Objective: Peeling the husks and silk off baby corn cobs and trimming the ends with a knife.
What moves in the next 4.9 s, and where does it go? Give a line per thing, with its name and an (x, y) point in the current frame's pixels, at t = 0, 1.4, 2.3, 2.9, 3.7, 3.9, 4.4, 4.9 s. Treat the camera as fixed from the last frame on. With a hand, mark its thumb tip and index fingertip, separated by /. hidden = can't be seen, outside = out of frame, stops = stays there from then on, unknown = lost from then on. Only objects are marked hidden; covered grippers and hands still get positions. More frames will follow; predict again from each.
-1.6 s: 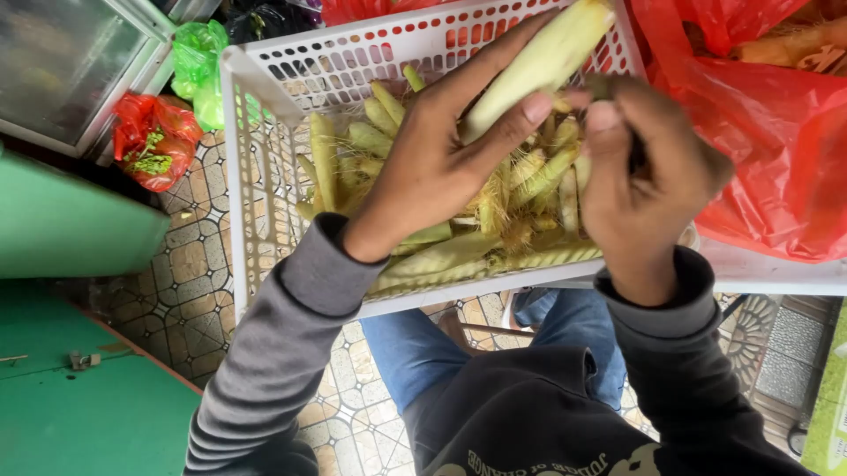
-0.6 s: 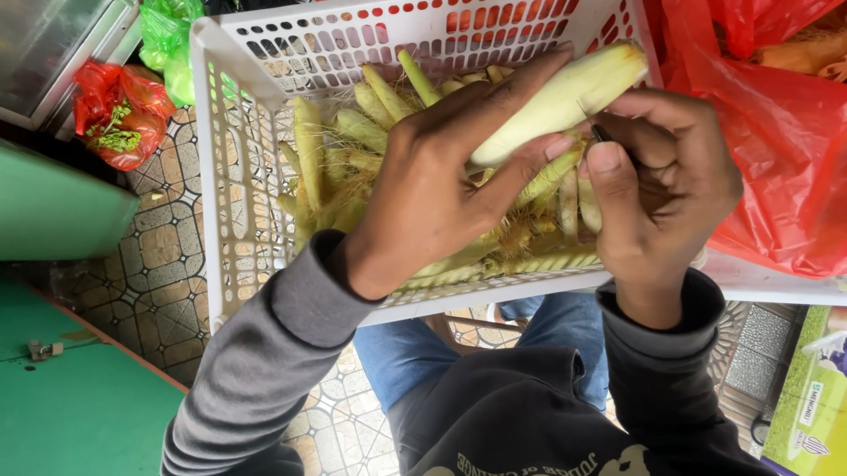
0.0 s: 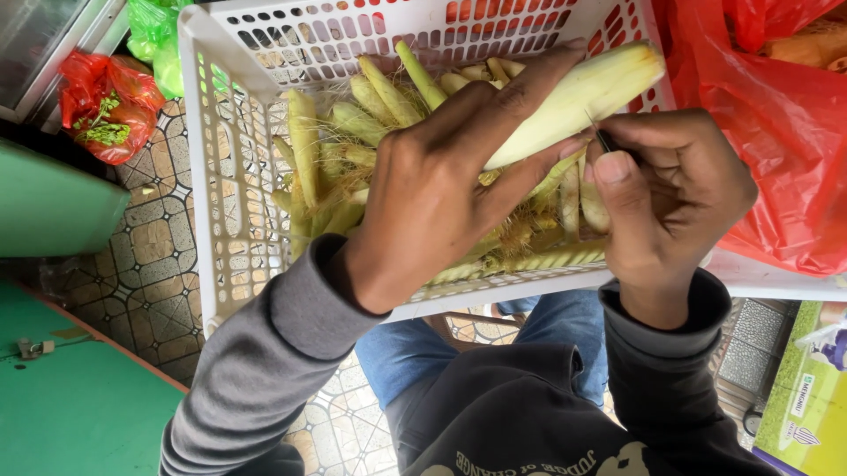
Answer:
large pale baby corn cob: (569, 108) (561, 111) (550, 123) (560, 103) (562, 108) (564, 107) (561, 107) (551, 110)
black utility knife: (617, 151) (613, 152) (599, 154) (604, 144) (606, 147) (603, 143) (602, 145) (591, 148)
left hand: (554, 138)/(558, 60) (552, 156)/(533, 68) (548, 163)/(541, 90) (536, 123)/(530, 61) (558, 143)/(545, 65) (558, 139)/(544, 69) (545, 137)/(553, 66) (543, 145)/(544, 67)
right hand: (611, 156)/(613, 132) (605, 153)/(613, 135) (594, 157)/(602, 141) (599, 152)/(604, 136) (601, 151)/(604, 136) (597, 147)/(600, 137) (594, 146)/(597, 136) (579, 155)/(592, 130)

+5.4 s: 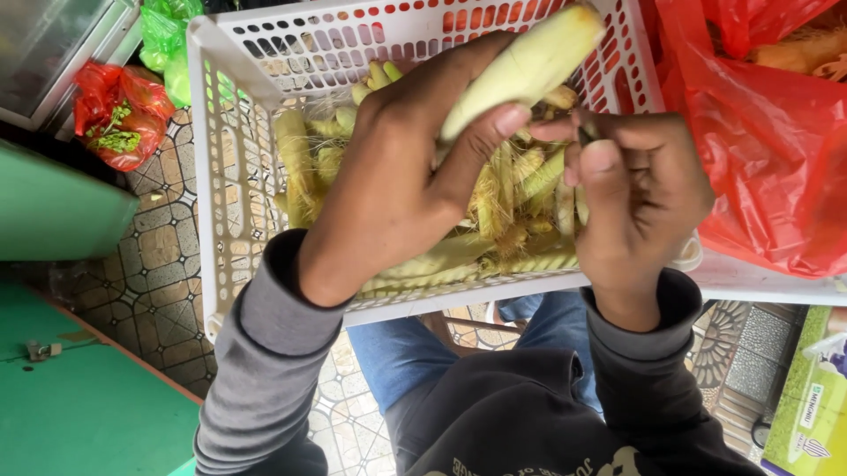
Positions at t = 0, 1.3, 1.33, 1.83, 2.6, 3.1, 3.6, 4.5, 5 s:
large pale baby corn cob: (519, 77) (523, 95) (522, 96) (411, 80) (450, 65) (395, 38) (291, 55) (551, 107) (548, 99)
black utility knife: (596, 143) (590, 162) (591, 161) (605, 150) (532, 151) (501, 161) (510, 152) (621, 136) (612, 137)
left hand: (517, 113)/(518, 49) (524, 122)/(525, 56) (524, 122)/(527, 58) (417, 55)/(448, 65) (473, 105)/(455, 23) (417, 67)/outside (235, 5)/outside (495, 101)/(490, 21) (524, 157)/(509, 93)
right hand: (599, 145)/(589, 143) (552, 142)/(563, 132) (551, 143)/(562, 132) (576, 141)/(577, 137) (519, 125)/(515, 92) (484, 131)/(473, 114) (492, 112)/(473, 118) (610, 78)/(605, 125) (609, 77)/(595, 103)

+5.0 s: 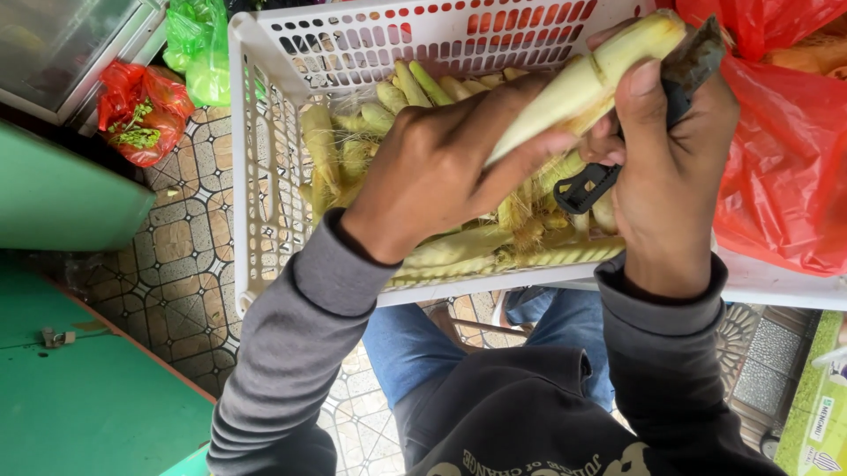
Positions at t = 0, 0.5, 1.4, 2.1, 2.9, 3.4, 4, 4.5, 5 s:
large pale baby corn cob: (580, 90) (581, 98) (568, 115) (572, 110) (558, 119) (556, 132) (585, 106) (552, 132) (641, 116)
black utility knife: (639, 126) (638, 130) (635, 133) (632, 135) (621, 132) (622, 140) (626, 138) (631, 134) (699, 116)
pale corn husk: hidden hidden hidden hidden hidden (508, 124) (519, 119) (492, 86) (454, 84)
left hand: (555, 144)/(544, 83) (525, 111)/(521, 105) (529, 119)/(511, 106) (527, 133)/(513, 120) (526, 123)/(512, 123) (536, 127)/(524, 109) (569, 155)/(554, 73) (538, 104)/(557, 111) (509, 102)/(447, 16)
right hand: (640, 68)/(623, 96) (629, 83)/(616, 111) (607, 88)/(600, 113) (613, 95)/(602, 125) (585, 104)/(573, 110) (613, 109)/(571, 62) (628, 124)/(600, 45) (604, 118)/(584, 45) (739, 55)/(691, 78)

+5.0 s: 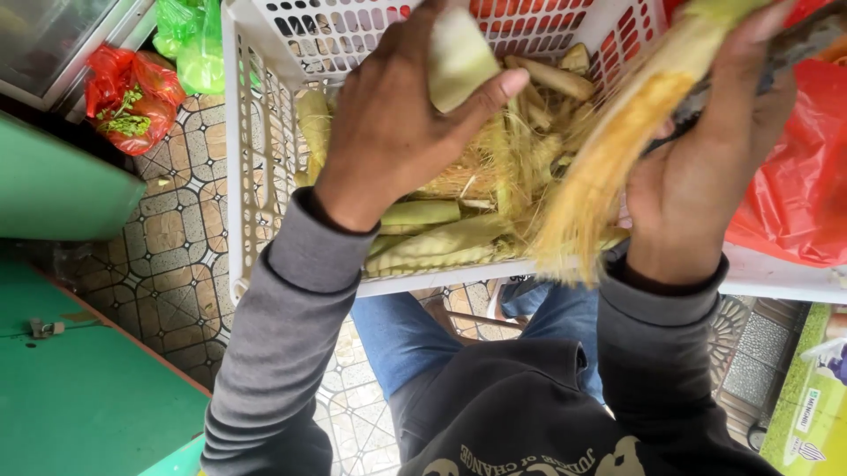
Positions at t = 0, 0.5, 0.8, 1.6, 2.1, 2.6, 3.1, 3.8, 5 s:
large pale baby corn cob: (648, 99) (583, 97) (573, 101) (585, 80) (628, 72) (639, 63) (749, 28) outside (733, 0)
black utility knife: (708, 99) (659, 111) (647, 113) (655, 115) (703, 111) (694, 109) (783, 115) (691, 172) (646, 186)
pale corn husk: (459, 59) (442, 84) (442, 84) (442, 84) (442, 84) (442, 84) hidden hidden hidden
left hand: (513, 83)/outside (570, 120)/(565, 86) (548, 93)/(552, 82) (597, 153)/(588, 63) (594, 160)/(626, 114) (593, 152)/(619, 96) (539, 93)/(504, 1) outside outside/(627, 8)
right hand: (753, 34)/(701, 61) (606, 69)/(643, 42) (596, 78)/(654, 57) (648, 49)/(627, 25) (726, 28)/outside (750, 26)/(709, 7) outside/(820, 31) (822, 64)/(694, 118) (760, 73)/(651, 104)

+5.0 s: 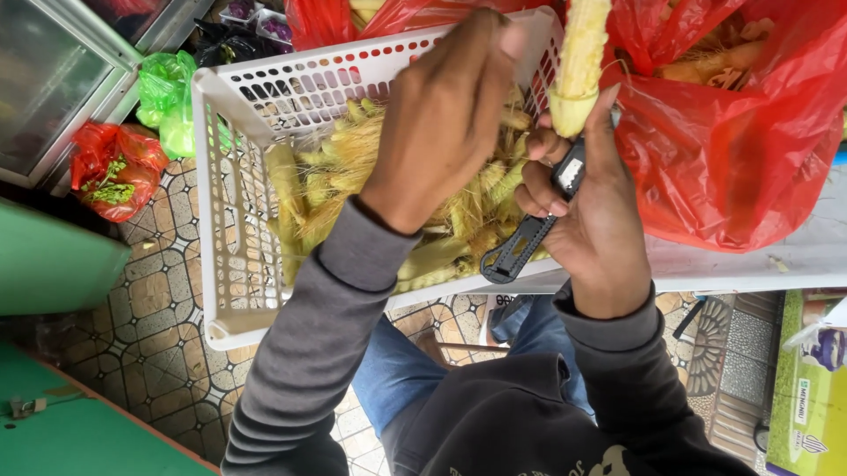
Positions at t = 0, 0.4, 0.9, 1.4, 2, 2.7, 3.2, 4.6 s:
large pale baby corn cob: (582, 46) (549, 61) (536, 65) (484, 97) (457, 120) (523, 104) (532, 100) (589, 84)
black utility knife: (553, 196) (529, 203) (518, 208) (495, 231) (483, 253) (569, 217) (604, 214) (596, 237)
left hand: (499, 45)/(506, 58) (472, 43)/(484, 33) (494, 79)/(498, 69) (481, 39)/(471, 8) (386, 5)/(401, 36) (530, 126)/(522, 31) (582, 148)/(601, 135) (563, 134)/(560, 135)
right hand: (615, 98)/(545, 129) (582, 106)/(518, 137) (567, 109)/(503, 138) (527, 142)/(465, 167) (504, 162)/(452, 200) (578, 150)/(573, 170) (631, 150)/(566, 184) (654, 146)/(585, 150)

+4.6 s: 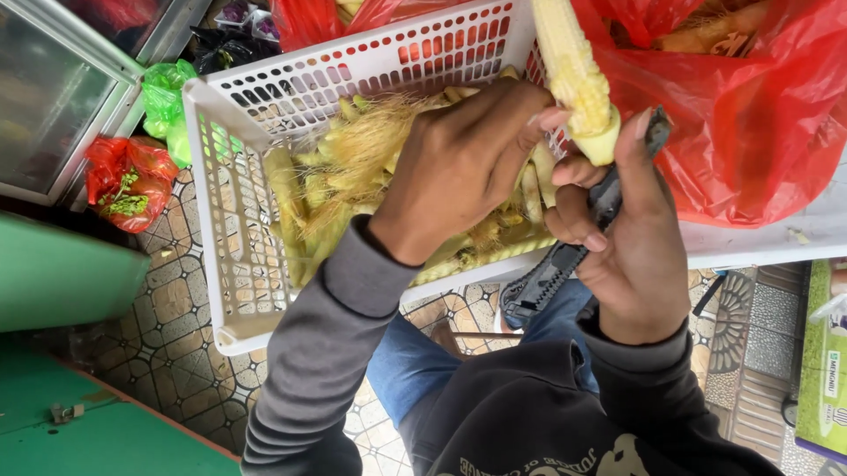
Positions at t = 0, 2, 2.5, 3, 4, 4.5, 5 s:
black utility knife: (589, 222) (520, 175) (519, 182) (535, 168) (543, 168) (544, 163) (545, 159)
slender green baby corn cob: hidden hidden (362, 159) (374, 137) stops
right hand: (644, 124)/(574, 132) (519, 131)/(534, 137) (514, 139)/(530, 149) (541, 132)/(554, 132) (526, 167)/(543, 158) (532, 163)/(548, 156) (531, 160)/(549, 158)

